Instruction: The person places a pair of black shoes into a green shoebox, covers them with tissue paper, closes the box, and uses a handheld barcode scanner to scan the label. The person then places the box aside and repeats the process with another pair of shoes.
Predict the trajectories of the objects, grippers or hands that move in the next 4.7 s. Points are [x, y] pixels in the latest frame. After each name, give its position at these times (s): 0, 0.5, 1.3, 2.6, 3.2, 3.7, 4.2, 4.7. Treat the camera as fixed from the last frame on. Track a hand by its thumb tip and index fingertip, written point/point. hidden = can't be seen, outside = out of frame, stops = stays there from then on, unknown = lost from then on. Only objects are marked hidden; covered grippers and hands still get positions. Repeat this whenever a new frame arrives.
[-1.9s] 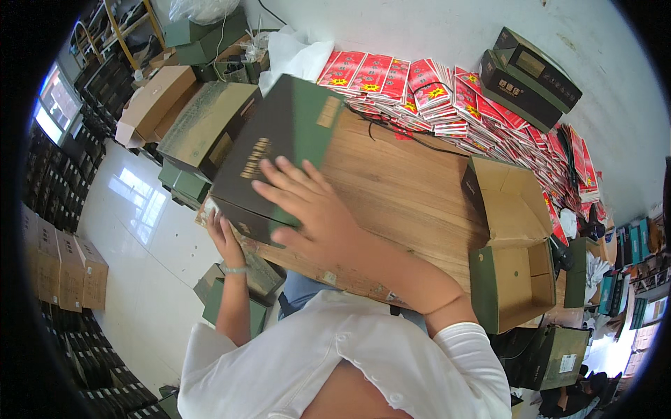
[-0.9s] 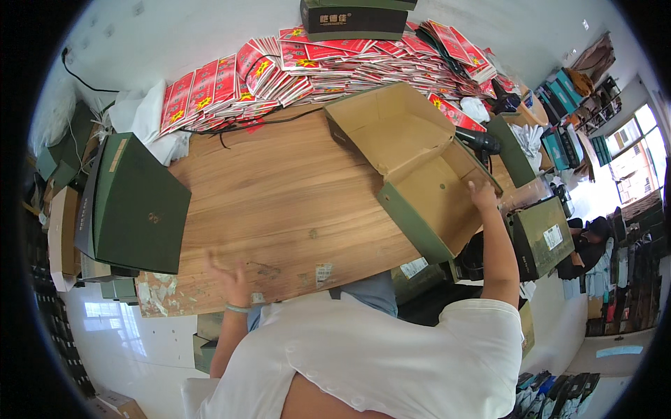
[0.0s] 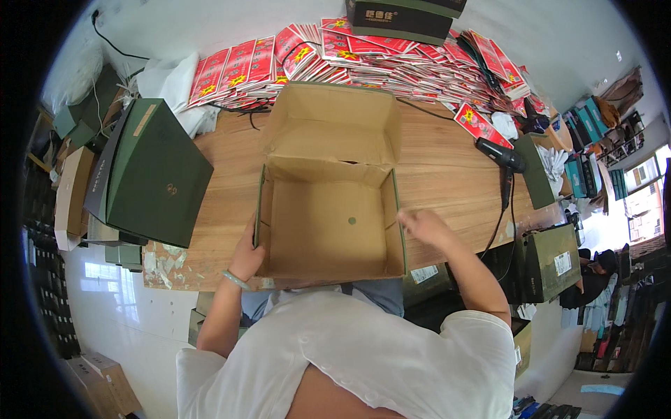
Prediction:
worn green shoebox with shipping label: [330, 189] [328, 175] [319, 203] [289, 146] [280, 163] [270, 182] [267, 187] [272, 187]
black hair dryer: [504, 158] [504, 158] [504, 158] [504, 158] [459, 196] [455, 190] [441, 199] [445, 201]
white barcode label: hidden hidden hidden [290, 110] [307, 135] [327, 161] [329, 168] [334, 175]
left hand: [266, 240]/[258, 211] [262, 234]/[254, 213] [249, 236]/[234, 216] [246, 229]/[190, 187] [241, 245]/[200, 195] [254, 260]/[222, 218] [254, 266]/[226, 223] [256, 270]/[229, 230]
right hand: [397, 207]/[405, 216] [392, 131]/[392, 134] [386, 225]/[385, 208] [473, 207]/[479, 205] [428, 218]/[438, 228] [450, 229]/[440, 225] [444, 260]/[441, 240] [433, 262]/[442, 239]

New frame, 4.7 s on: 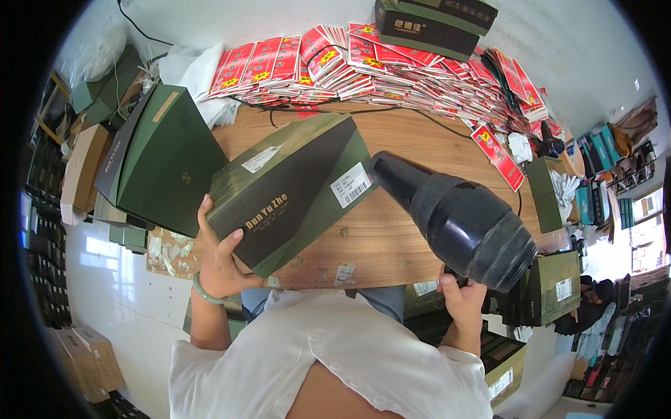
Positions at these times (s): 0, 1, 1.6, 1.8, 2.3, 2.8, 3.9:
white barcode label: [351, 184] [348, 180] [351, 188] [350, 192] [350, 192] [343, 199] [350, 193]

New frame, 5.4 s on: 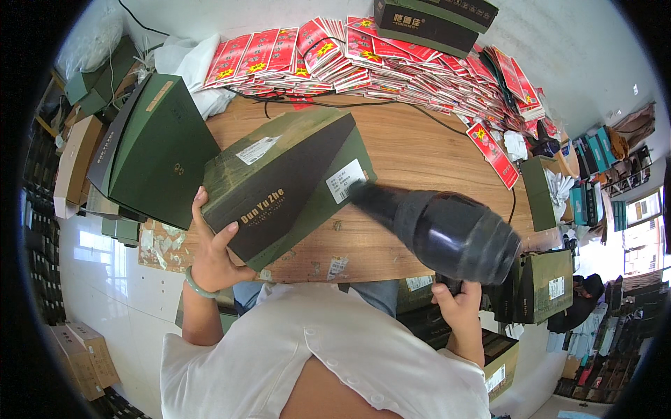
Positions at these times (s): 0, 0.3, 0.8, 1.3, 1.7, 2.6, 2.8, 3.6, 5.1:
worn green shoebox with shipping label: [287, 188] [285, 189] [286, 188] [285, 188] [283, 186] [287, 185] [284, 185] [287, 184] [291, 211]
black hair dryer: [442, 229] [448, 223] [439, 212] [452, 200] [452, 195] [434, 221] [451, 195] [435, 236] [455, 181]
white barcode label: [345, 180] [345, 181] [353, 168] [344, 183] [345, 181] [351, 166] [344, 180] [345, 175] [354, 205]
left hand: [256, 263]/[238, 223] [255, 264]/[238, 224] [256, 264]/[238, 223] [256, 264]/[238, 223] [255, 262]/[239, 223] [255, 261]/[238, 220] [253, 260]/[238, 221] [252, 259]/[236, 218] [261, 296]/[220, 244]
right hand: [431, 286]/[446, 261] [434, 283]/[444, 260] [429, 276]/[434, 258] [436, 261]/[444, 243] [442, 259]/[454, 237] [427, 276]/[440, 246] [434, 261]/[446, 241] [434, 290]/[444, 269] [452, 193]/[468, 188]

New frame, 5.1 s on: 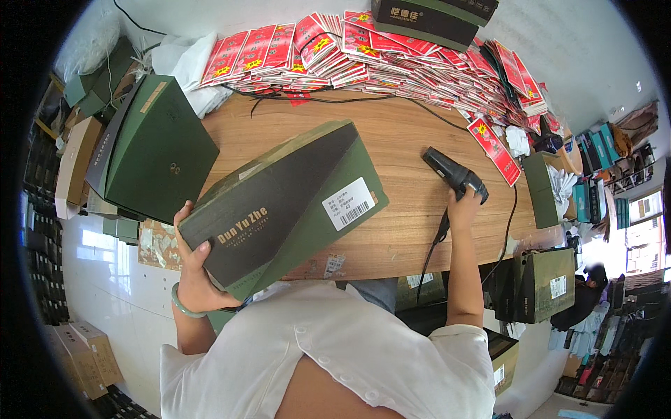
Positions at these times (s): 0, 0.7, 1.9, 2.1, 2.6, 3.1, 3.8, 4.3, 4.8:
worn green shoebox with shipping label: [283, 209] [278, 221] [284, 220] [285, 222] [282, 220] [284, 220] [170, 226] [149, 345] [225, 405]
white barcode label: [348, 203] [356, 217] [359, 220] [359, 221] [359, 224] [368, 233] [440, 211] [357, 182] [309, 188]
left hand: [254, 294]/[210, 243] [262, 301]/[218, 259] [263, 302]/[223, 260] [262, 303]/[225, 260] [260, 298]/[224, 258] [262, 303]/[225, 256] [223, 295]/[157, 235] [154, 416]/[150, 397] outside/[266, 415]
right hand: [454, 190]/[471, 186] [379, 197]/[373, 179] [381, 210]/[386, 198] [383, 210]/[384, 193] [387, 222]/[391, 216] [397, 228]/[401, 227] [431, 212]/[441, 196] [351, 190]/[350, 170] [308, 193]/[305, 181]

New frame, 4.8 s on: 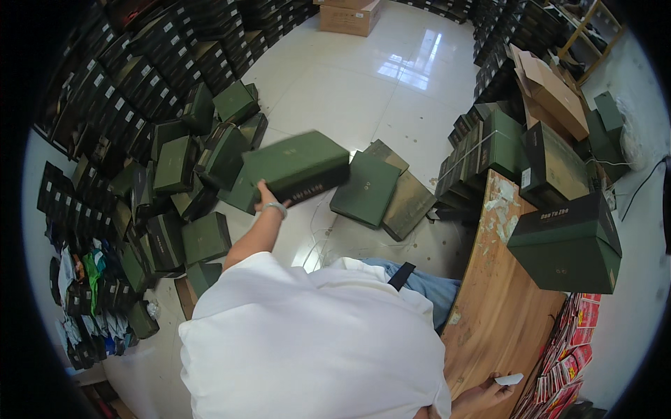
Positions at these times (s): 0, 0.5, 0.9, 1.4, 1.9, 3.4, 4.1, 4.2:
green and black shoebox: [568, 244] [568, 244] [571, 247] [565, 250] [527, 324] [516, 338] stops
worn green shoebox with shipping label: [297, 170] [189, 122] hidden hidden hidden hidden hidden hidden
white barcode label: [508, 379] [478, 389] [451, 402] [446, 413] outside [531, 408] stops
left hand: [263, 178]/[260, 200] [316, 137]/[313, 139] [582, 250]/[613, 211] [582, 257]/[612, 235] [536, 323]/[583, 340] [522, 381]/[530, 400] [516, 386]/[530, 404] [516, 386]/[530, 404]
right hand: [507, 380]/[512, 376] [475, 389]/[482, 387] [446, 399]/[452, 409] [442, 409]/outside outside [524, 410]/outside [538, 411]/[539, 418] [538, 412]/[542, 418]

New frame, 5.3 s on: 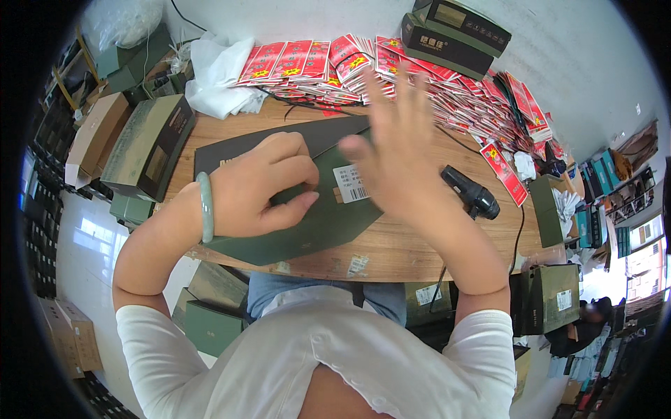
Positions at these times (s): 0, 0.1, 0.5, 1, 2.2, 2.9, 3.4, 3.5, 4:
green and black shoebox: [288, 191] [290, 190] [288, 192] [289, 199] [300, 176] [294, 186] [300, 180] [298, 181] [319, 199]
white barcode label: [351, 183] hidden hidden hidden [363, 181] [355, 194] [360, 185] [360, 183] [362, 268]
left hand: [307, 199]/[310, 190] [300, 197]/[301, 186] [303, 194]/[297, 182] [296, 162]/[290, 158] [195, 241]/[178, 199] [170, 243]/[161, 200] [197, 222]/[181, 175] [204, 218]/[187, 171] [272, 266]/[248, 228]
right hand: [327, 154]/[362, 83] [300, 161]/[319, 92] [293, 164]/[310, 100] [300, 172]/[317, 108] [401, 179]/[424, 129] [341, 346]/[297, 301] [392, 136]/[369, 138] [384, 139]/[351, 146] [415, 224]/[382, 219]

